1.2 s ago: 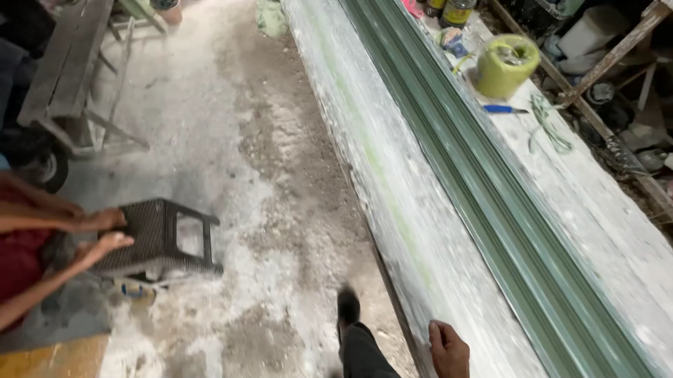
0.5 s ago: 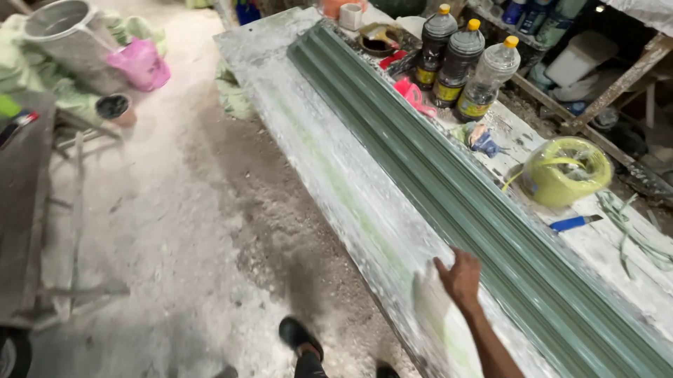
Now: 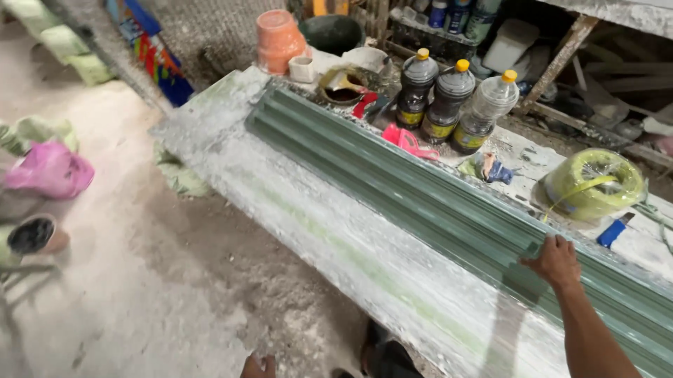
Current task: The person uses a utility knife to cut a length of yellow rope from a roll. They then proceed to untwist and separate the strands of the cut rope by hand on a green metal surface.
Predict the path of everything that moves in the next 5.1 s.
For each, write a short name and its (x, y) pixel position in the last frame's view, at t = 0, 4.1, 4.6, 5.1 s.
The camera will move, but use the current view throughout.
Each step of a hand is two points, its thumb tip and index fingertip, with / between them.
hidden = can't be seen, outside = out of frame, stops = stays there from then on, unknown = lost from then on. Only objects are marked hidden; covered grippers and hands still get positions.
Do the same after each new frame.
long green ribbed metal mold: (515, 242) (509, 345) (498, 319) (565, 313)
right hand: (519, 261)/(548, 239) (471, 357)/(454, 362) (471, 345)/(457, 365) (557, 203)/(554, 214)

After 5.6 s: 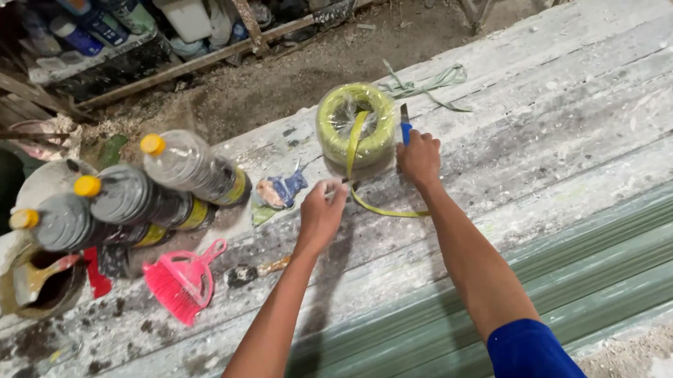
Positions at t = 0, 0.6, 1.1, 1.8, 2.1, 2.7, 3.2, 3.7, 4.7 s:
blue utility knife: (406, 128) (437, 178) (386, 279) (370, 250) (366, 260) (355, 268) (368, 282) (388, 239) (379, 226)
length of yellow rope: (376, 209) (354, 192) (355, 293) (345, 303) (342, 303) (353, 309) (361, 327) (312, 309) (317, 282)
left hand: (343, 185)/(339, 187) (329, 177)/(336, 191) (348, 288)/(359, 292) (335, 306)/(344, 322) (333, 307)/(337, 323) (346, 306)/(355, 316) (357, 242)/(367, 255) (343, 242)/(344, 253) (357, 228)/(358, 235)
right hand: (400, 145)/(411, 138) (432, 190)/(431, 184) (374, 283)/(368, 287) (357, 263)/(352, 264) (384, 259)/(358, 267) (340, 279)/(347, 280) (349, 300)/(356, 307) (383, 243)/(375, 234) (372, 234)/(370, 216)

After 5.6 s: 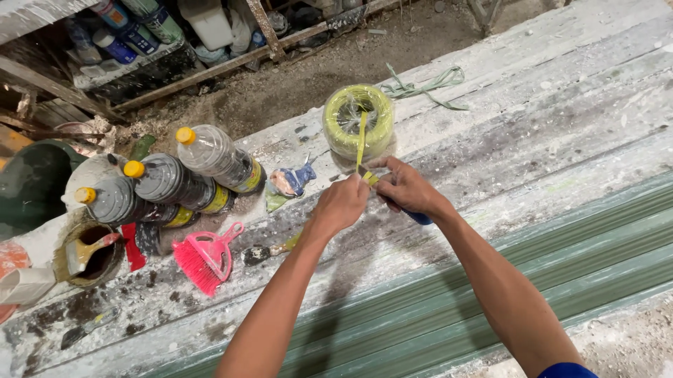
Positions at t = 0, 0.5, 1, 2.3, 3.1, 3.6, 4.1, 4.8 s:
blue utility knife: (397, 201) (410, 191) (485, 193) (354, 334) outside (318, 363) (323, 342) (438, 240)
length of yellow rope: (305, 233) (308, 216) (266, 215) (280, 335) (277, 377) (280, 371) (301, 362) (290, 339)
left hand: (366, 186)/(359, 199) (371, 183)/(365, 192) (314, 192)/(315, 200) (183, 352)/(219, 364) outside outside outside (281, 372)/(277, 363)
right hand: (377, 186)/(370, 167) (387, 177)/(386, 148) (472, 161)/(480, 147) (339, 309)/(341, 317) (319, 372)/(306, 363) (302, 374)/(314, 329) (314, 348)/(316, 322) (420, 220)/(429, 215)

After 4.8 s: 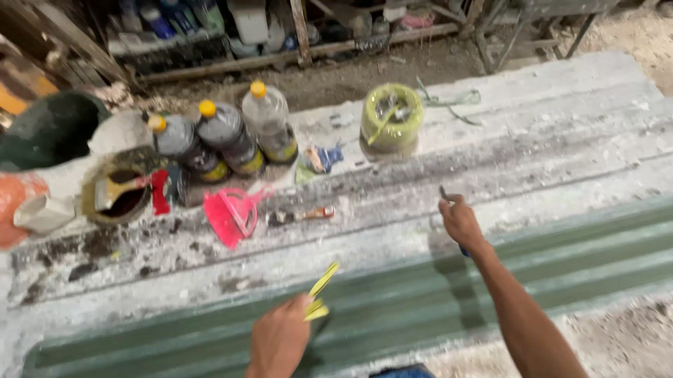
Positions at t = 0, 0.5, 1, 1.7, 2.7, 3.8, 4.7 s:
blue utility knife: (455, 224) (424, 148) (413, 139) stops
length of yellow rope: (320, 286) (282, 303) (261, 285) (260, 327) (261, 329) outside outside
thin length of yellow rope: hidden hidden hidden hidden (172, 349) outside outside
left hand: (308, 313)/(305, 305) (284, 319)/(280, 320) (270, 293)/(278, 298) (228, 321)/(238, 305) (179, 377)/(190, 361) outside outside
right hand: (443, 204)/(449, 203) (422, 137)/(427, 139) (392, 179)/(392, 180) (276, 294)/(270, 294) (252, 312)/(265, 311) outside/(190, 373) outside

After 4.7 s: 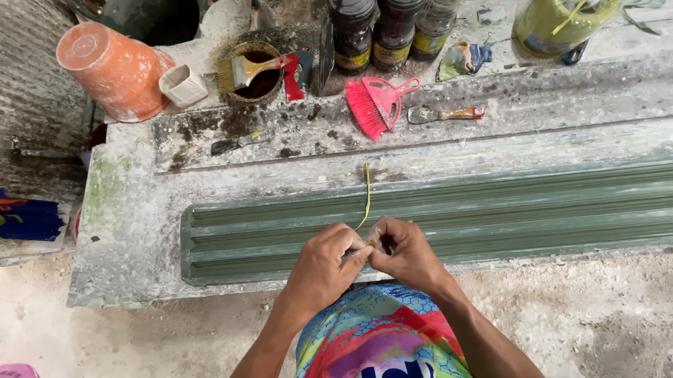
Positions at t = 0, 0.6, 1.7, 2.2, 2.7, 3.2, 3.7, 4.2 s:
length of yellow rope: (369, 246) (383, 218) (359, 268) (360, 278) (356, 280) (370, 266) (338, 279) (345, 273)
left hand: (370, 251)/(360, 256) (368, 255)/(368, 246) (363, 227)/(361, 224) (355, 227)/(357, 233) (358, 228)/(352, 230) (355, 232)/(362, 229) (363, 228)/(361, 232) (357, 232)/(357, 235)
right hand: (366, 254)/(376, 250) (376, 242)/(385, 239) (370, 231)/(373, 233) (359, 240)/(370, 221) (377, 224)/(376, 230) (370, 226)/(373, 245) (357, 238)/(363, 235) (365, 230)/(364, 232)

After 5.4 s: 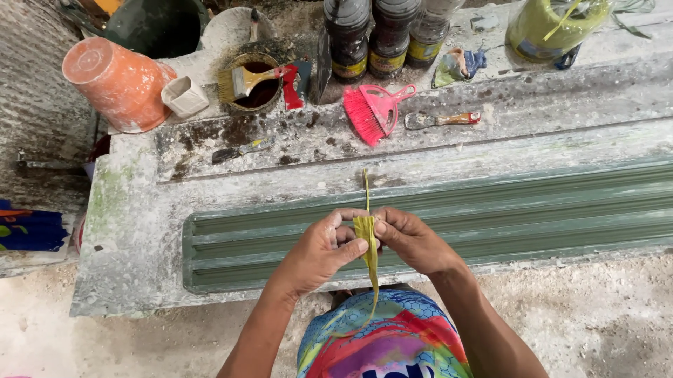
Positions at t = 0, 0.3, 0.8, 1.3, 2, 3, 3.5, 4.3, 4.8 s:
length of yellow rope: (372, 262) (357, 281) (335, 294) (348, 281) (355, 278) (351, 271) (357, 272) (373, 267) (363, 291)
left hand: (365, 245)/(365, 214) (359, 238)/(352, 214) (360, 237)/(364, 216) (357, 236)/(360, 229) (354, 236)/(357, 240) (354, 231)/(356, 229) (358, 231)/(360, 225) (355, 235)/(357, 227) (350, 225)/(338, 206)
right hand: (378, 223)/(378, 236) (374, 218)/(367, 224) (373, 216)/(368, 224) (366, 221)/(365, 223) (367, 227)/(368, 242) (354, 241)/(358, 239) (358, 233)/(363, 239) (362, 234)/(363, 243) (363, 218)/(364, 220)

